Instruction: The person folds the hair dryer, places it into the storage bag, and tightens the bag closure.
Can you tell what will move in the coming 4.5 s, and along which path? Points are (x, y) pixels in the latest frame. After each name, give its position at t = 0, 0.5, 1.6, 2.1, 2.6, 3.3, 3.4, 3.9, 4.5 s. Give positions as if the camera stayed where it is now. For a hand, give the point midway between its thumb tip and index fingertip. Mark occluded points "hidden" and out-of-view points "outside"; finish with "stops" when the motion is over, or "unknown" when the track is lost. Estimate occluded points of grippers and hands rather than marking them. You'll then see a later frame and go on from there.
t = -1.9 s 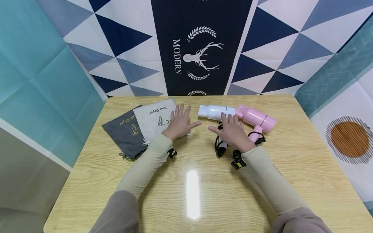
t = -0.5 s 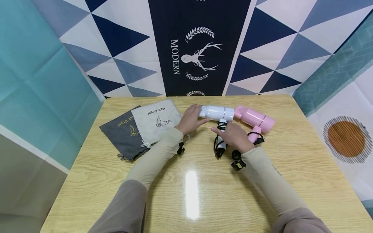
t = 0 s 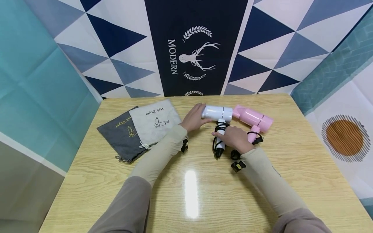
white hair dryer with black cord: (219, 118) (219, 118) (219, 119) (216, 118) (214, 116) (210, 116) (210, 116) (208, 117) (205, 118)
left hand: (215, 112) (218, 112) (218, 113) (215, 113) (211, 110) (207, 112) (207, 113) (206, 114) (203, 116)

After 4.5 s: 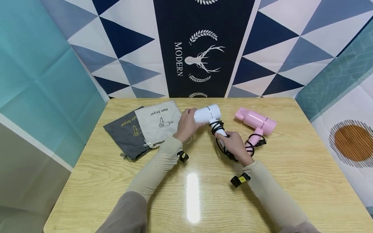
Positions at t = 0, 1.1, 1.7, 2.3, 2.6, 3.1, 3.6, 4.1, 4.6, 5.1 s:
white hair dryer with black cord: (209, 119) (203, 123) (196, 126) (193, 127) (190, 130) (188, 133) stops
left hand: (207, 117) (203, 121) (194, 126) (192, 125) (194, 121) (195, 120) (197, 123) (198, 124) (198, 122) (197, 121)
right hand: (224, 138) (224, 143) (217, 146) (215, 147) (214, 148) (212, 150) (211, 152) (212, 152) (214, 149) (213, 147)

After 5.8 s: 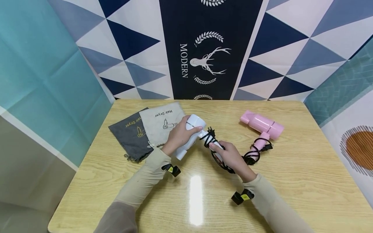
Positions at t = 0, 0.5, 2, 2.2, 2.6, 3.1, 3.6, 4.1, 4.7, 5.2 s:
white hair dryer with black cord: (194, 135) (194, 134) (198, 136) (198, 136) (198, 137) (197, 137) (197, 139) stops

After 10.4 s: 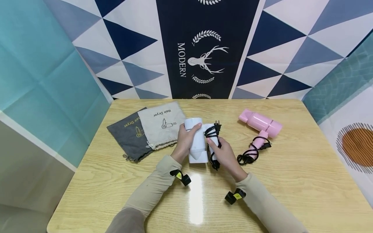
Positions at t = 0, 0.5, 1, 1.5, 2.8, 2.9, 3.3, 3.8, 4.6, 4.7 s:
white hair dryer with black cord: (200, 140) (199, 139) (200, 140) (201, 140) (207, 141) (207, 142) (208, 143) stops
left hand: (201, 123) (198, 122) (199, 124) (200, 125) (200, 126) (198, 125) (190, 124) (184, 133) (181, 137) (182, 139)

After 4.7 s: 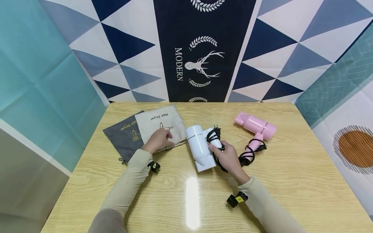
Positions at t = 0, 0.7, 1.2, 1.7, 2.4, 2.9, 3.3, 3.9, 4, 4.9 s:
white hair dryer with black cord: (204, 147) (204, 148) (203, 149) (199, 150) (196, 152) (196, 154) (195, 154) (195, 152) stops
light grey drawstring bag: (160, 127) (161, 127) (161, 126) (166, 126) (172, 127) (177, 127) (178, 128) (184, 130) stops
left hand: (179, 141) (178, 138) (179, 133) (187, 128) (195, 126) (203, 127) (208, 127) (209, 130) (208, 131) (200, 138)
right hand: (218, 144) (218, 145) (217, 145) (213, 147) (210, 150) (209, 151) (208, 151) (207, 149) (209, 148) (213, 145)

